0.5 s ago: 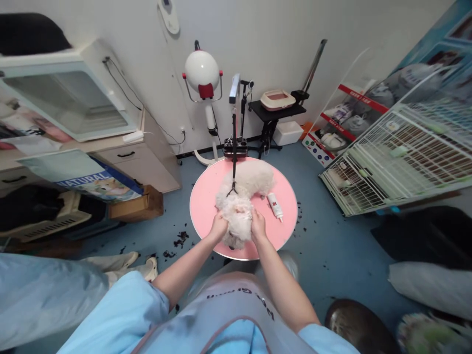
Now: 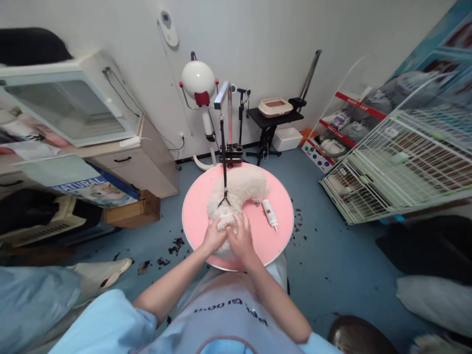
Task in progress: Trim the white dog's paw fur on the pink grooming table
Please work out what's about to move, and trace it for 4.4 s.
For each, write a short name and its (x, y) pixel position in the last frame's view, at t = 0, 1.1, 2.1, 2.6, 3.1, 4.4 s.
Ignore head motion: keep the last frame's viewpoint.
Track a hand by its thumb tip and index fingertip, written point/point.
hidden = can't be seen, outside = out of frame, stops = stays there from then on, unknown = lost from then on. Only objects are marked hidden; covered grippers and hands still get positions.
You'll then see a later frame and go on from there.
white nozzle bottle: (270, 213) (270, 213) (266, 229) (264, 230) (269, 247) (284, 254)
fluffy white dog: (233, 199) (232, 211) (231, 210) (233, 210) stops
left hand: (230, 229)/(227, 223) (231, 253)/(223, 233) (237, 245)/(229, 231) (229, 246)/(237, 236) (233, 248)/(238, 239) (247, 250)/(248, 247)
right hand: (234, 229)/(239, 218) (253, 224)/(255, 222) (265, 228)/(260, 228) (262, 229)/(256, 230) (246, 251)/(252, 236) (254, 251)/(263, 236)

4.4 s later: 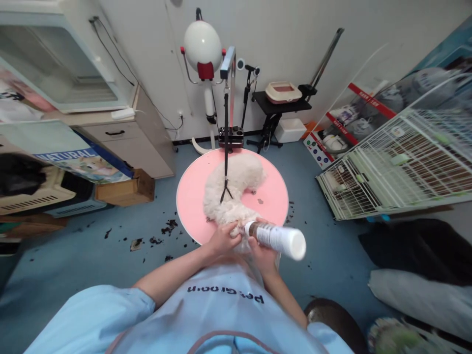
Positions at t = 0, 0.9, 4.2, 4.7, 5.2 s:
white nozzle bottle: (276, 238) (274, 211) (265, 213) stops
steel scissor-like forceps: hidden hidden (280, 289) (271, 298) (267, 270)
left hand: (239, 233)/(241, 230) (236, 234)/(241, 232) (228, 204)/(230, 201) (222, 204)/(219, 203) (228, 216)/(230, 209)
right hand: (247, 234)/(257, 220) (268, 212)/(264, 213) (278, 277)/(275, 278) (268, 276)/(265, 279) unknown

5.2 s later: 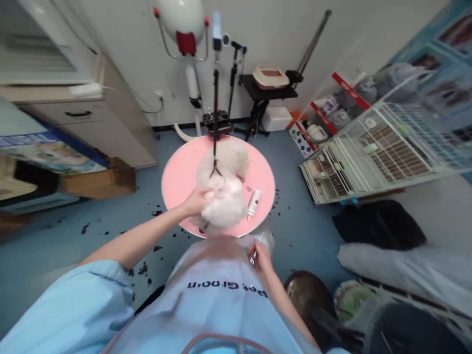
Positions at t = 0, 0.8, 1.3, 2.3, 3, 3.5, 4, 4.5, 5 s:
steel scissor-like forceps: (254, 252) (250, 220) (233, 217) (229, 218) (215, 240) (217, 246) (221, 246) stops
fluffy white dog: (222, 185) (215, 191) (214, 192) (214, 186) stops
left hand: (216, 204)/(218, 198) (219, 224)/(223, 219) (220, 223)/(221, 216) (208, 225)/(211, 212) (210, 230)/(211, 215) (212, 231)/(213, 216) stops

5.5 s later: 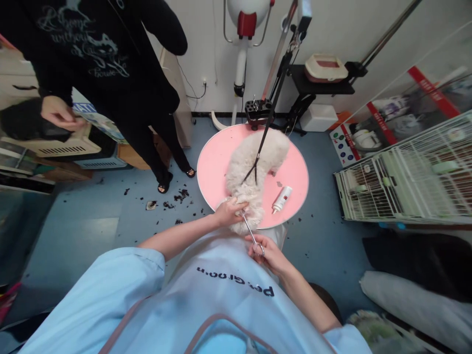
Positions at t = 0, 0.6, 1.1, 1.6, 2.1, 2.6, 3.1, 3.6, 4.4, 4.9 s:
right hand: (251, 246)/(246, 239) (250, 245)/(246, 237) (250, 240)/(245, 234) (253, 236)/(246, 232) (256, 240)/(248, 238) (255, 244)/(250, 239) (262, 233)/(249, 235) (264, 240)/(254, 237) (269, 233)/(255, 233) (268, 232)/(254, 232)

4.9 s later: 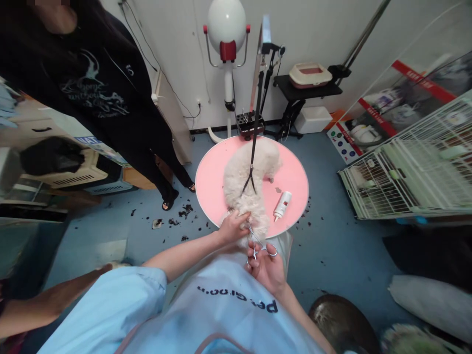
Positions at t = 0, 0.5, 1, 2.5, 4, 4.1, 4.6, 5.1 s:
steel scissor-like forceps: (257, 243) (256, 243) (262, 250) (251, 251) (259, 263) (262, 255) (259, 248) (263, 249)
left hand: (248, 228)/(250, 213) (250, 229)/(251, 216) (251, 229)/(251, 215) (247, 229)/(245, 231) (245, 225)/(253, 217) (244, 226)/(253, 218) stops
right hand: (266, 242)/(252, 243) (261, 245)/(254, 244) (271, 257)/(259, 256) (251, 253)/(244, 247) (264, 267)/(252, 263) (267, 266)/(255, 262) (261, 256)/(254, 253) (265, 259)/(257, 254)

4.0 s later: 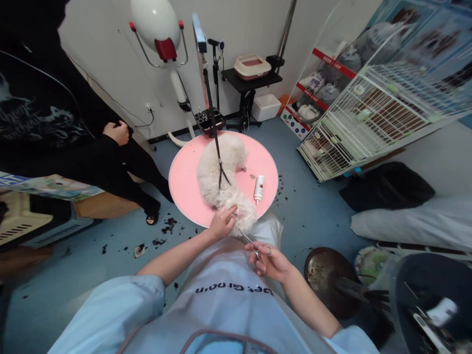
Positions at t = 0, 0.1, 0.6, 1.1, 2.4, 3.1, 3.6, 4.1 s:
steel scissor-like forceps: (252, 244) (253, 236) (249, 231) (253, 231) (249, 231) (252, 230) (255, 234) (262, 235)
right hand: (257, 245)/(246, 246) (259, 243)/(249, 245) (252, 237)/(246, 238) (256, 238)/(249, 237) (254, 238)/(246, 237) (256, 239)/(248, 237) (260, 242)/(252, 240) (268, 240)/(258, 240)

